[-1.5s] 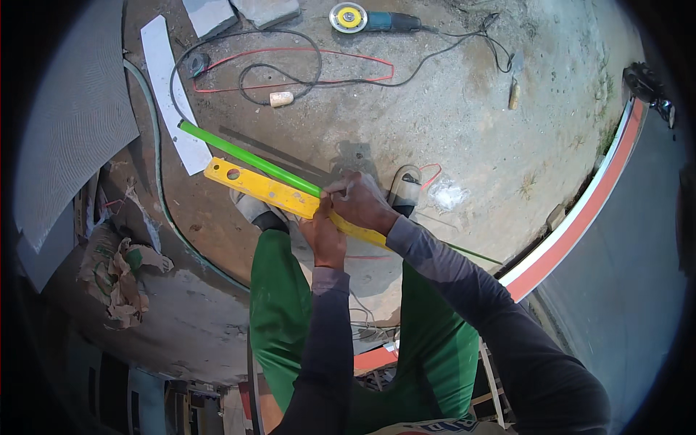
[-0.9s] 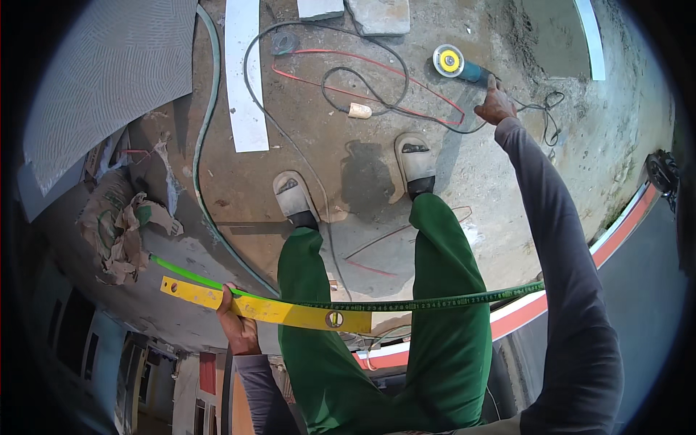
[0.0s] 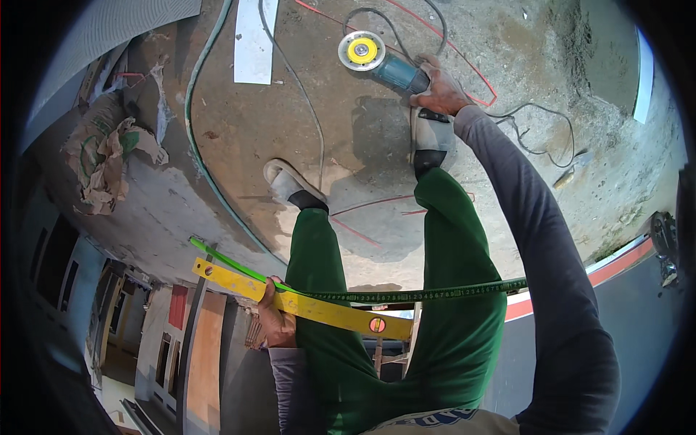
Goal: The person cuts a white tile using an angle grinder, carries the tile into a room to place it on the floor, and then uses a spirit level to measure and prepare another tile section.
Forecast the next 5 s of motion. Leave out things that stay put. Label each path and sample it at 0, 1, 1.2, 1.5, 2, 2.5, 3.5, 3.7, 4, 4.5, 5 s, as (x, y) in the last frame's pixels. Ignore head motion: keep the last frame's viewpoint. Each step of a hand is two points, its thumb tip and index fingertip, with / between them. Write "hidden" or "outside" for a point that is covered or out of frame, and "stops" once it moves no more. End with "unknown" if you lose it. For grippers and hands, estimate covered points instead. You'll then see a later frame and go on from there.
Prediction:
teal angle grinder with yellow disc: (387, 66) (359, 229) (326, 328) outside (143, 350) (102, 309) (80, 271) (67, 266) (59, 259) (57, 248) (56, 238)
yellow spirit level: (298, 304) (294, 378) (249, 389) (174, 401) (143, 392) (124, 364) (51, 263) (47, 252) (40, 233) (36, 214) hidden
green measuring tape strip: (343, 297) (313, 373) (253, 388) (171, 403) (139, 388) (118, 351) (54, 265) (49, 253) (41, 232) (38, 215) (29, 200)
left hand: (271, 281)/(273, 283) (277, 369)/(279, 367) (240, 382)/(243, 379) (167, 400)/(167, 394) (139, 395)/(139, 392) (123, 370)/(122, 371) (56, 267)/(55, 267) (50, 255)/(50, 253) (41, 234)/(41, 232) (38, 217)/(38, 213) (29, 201)/(29, 199)
right hand: (412, 101)/(420, 67) (443, 248)/(447, 209) (415, 362)/(435, 332) outside (180, 372)/(182, 369) (122, 319)/(124, 316) (94, 273)/(98, 271) (80, 268)/(84, 266) (70, 258)/(75, 258) (75, 259)/(80, 262) (63, 241)/(66, 243)

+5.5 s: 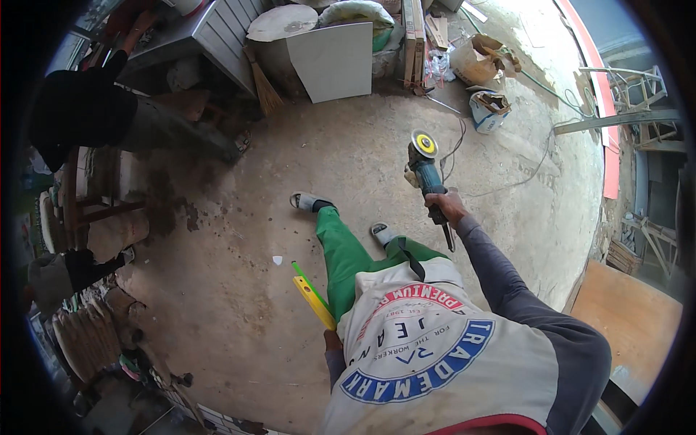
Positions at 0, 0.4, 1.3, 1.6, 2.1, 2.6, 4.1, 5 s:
teal angle grinder with yellow disc: (427, 171) (292, 130) (300, 28) (312, 28) (312, 33) stops
yellow spirit level: (324, 314) (247, 264) (249, 216) (230, 146) (261, 37) (268, 37) (274, 31) (255, 36)
green measuring tape strip: (316, 294) (262, 266) (268, 243) (254, 189) (269, 103) (269, 80) stops
left hand: (339, 329)/(339, 326) (256, 264)/(253, 262) (265, 213)/(263, 217) (236, 134)/(233, 137) (257, 37)/(254, 36) (259, 35)/(259, 29) (274, 27)/(270, 24) (260, 19)/(260, 27)
right hand: (426, 200)/(431, 202) (280, 145)/(289, 143) (280, 25)/(289, 30) (292, 25)/(308, 27) stops

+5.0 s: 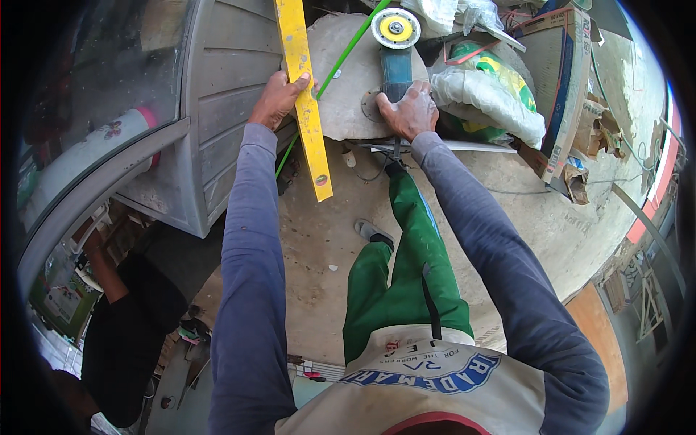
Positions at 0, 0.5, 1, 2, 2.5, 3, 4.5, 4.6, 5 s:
teal angle grinder with yellow disc: (397, 62) (394, 64) (389, 58) (340, 40) (340, 40) (340, 40) hidden hidden hidden
yellow spirit level: (303, 92) (308, 73) (300, 79) stops
green measuring tape strip: (320, 96) (323, 94) (305, 106) (241, 105) (241, 105) (241, 105) hidden hidden hidden
left hand: (311, 74)/(312, 78) (317, 67)/(302, 57) (309, 144)/(299, 133) (380, 284)/(378, 278) (510, 273)/(504, 266) (584, 247)/(581, 242) (644, 111)/(641, 109) (640, 71)/(636, 69) unknown
right hand: (383, 96)/(417, 88) (383, 98)/(415, 89) (385, 105)/(424, 93) (459, 319)/(456, 319) (491, 327)/(488, 327) (527, 299)/(526, 298) unknown

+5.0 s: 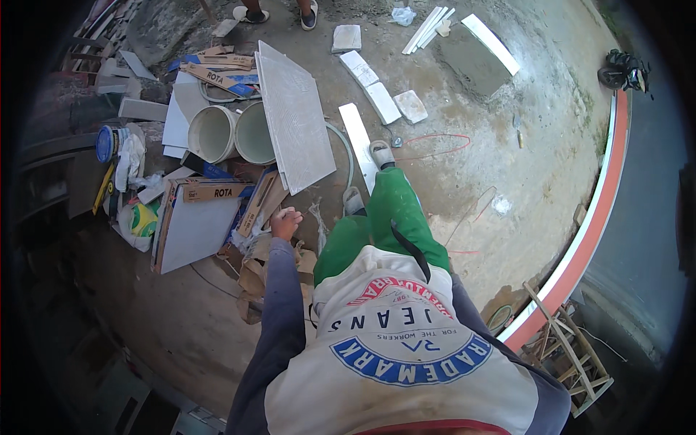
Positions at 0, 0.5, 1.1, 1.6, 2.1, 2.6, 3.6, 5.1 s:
stack of large white tiles: (296, 117) (296, 117) (296, 117) (286, 113) (306, 117) (289, 108) (302, 105) (285, 119)
left hand: (292, 208)/(294, 208) (309, 234)/(311, 238) (288, 206)/(298, 204) (310, 189)/(309, 194) (315, 182)/(318, 182) (282, 167)/(287, 164) (293, 168)/(301, 167) (362, 154)/(363, 148)
right hand: (433, 263)/(432, 260) (437, 85)/(439, 90) (435, 77)/(437, 80) (284, 72)/(296, 68) (288, 79)/(292, 82) (264, 68)/(270, 72) (275, 42)/(278, 39) (270, 125)/(253, 128)

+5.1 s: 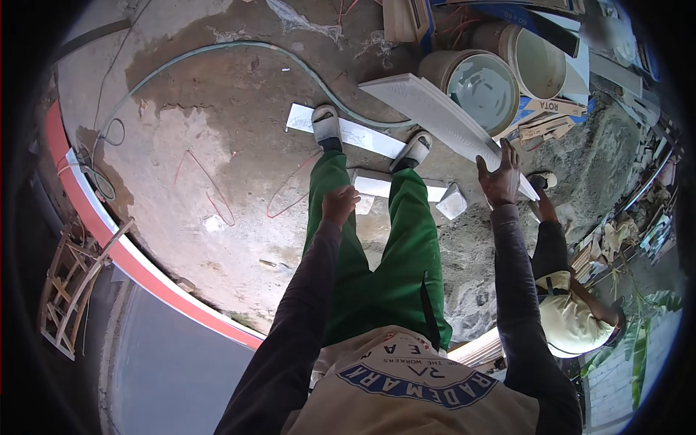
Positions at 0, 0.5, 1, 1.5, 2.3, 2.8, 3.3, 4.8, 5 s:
stack of large white tiles: (451, 125) (449, 136) (417, 157) (400, 174) (400, 175) (393, 189) (335, 195) (52, 146) (39, 158)
left hand: (353, 187)/(357, 189) (313, 177)/(320, 176) (372, 122)/(370, 133) (372, 119)/(356, 128) (366, 109)/(342, 106) (331, 130)/(314, 138) (223, 236)/(232, 243) (65, 201)/(74, 203) (54, 208)/(61, 211)
right hand: (483, 157)/(501, 140) (451, 156)/(458, 149) (428, 192)/(431, 174) (472, 195)/(470, 201) (465, 181)/(463, 188) (476, 192)/(480, 208) (421, 131)/(460, 129) unknown

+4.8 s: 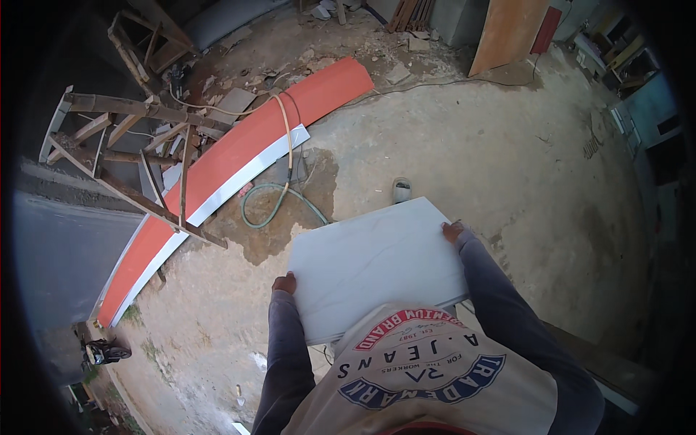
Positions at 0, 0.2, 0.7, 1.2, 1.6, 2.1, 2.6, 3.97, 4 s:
stack of large white tiles: (372, 266) (356, 194) (376, 95) (334, 39) (304, 21) outside outside outside outside
left hand: (292, 272)/(286, 282) (269, 211)/(261, 221) (306, 117)/(304, 133) (282, 77)/(286, 90) (266, 55)/(267, 67) (232, 23)/(231, 32) (223, 7)/(224, 13) outside outside
right hand: (443, 224)/(452, 227) (428, 154)/(438, 159) (424, 62)/(438, 68) (359, 4)/(372, 6) outside outside outside outside outside

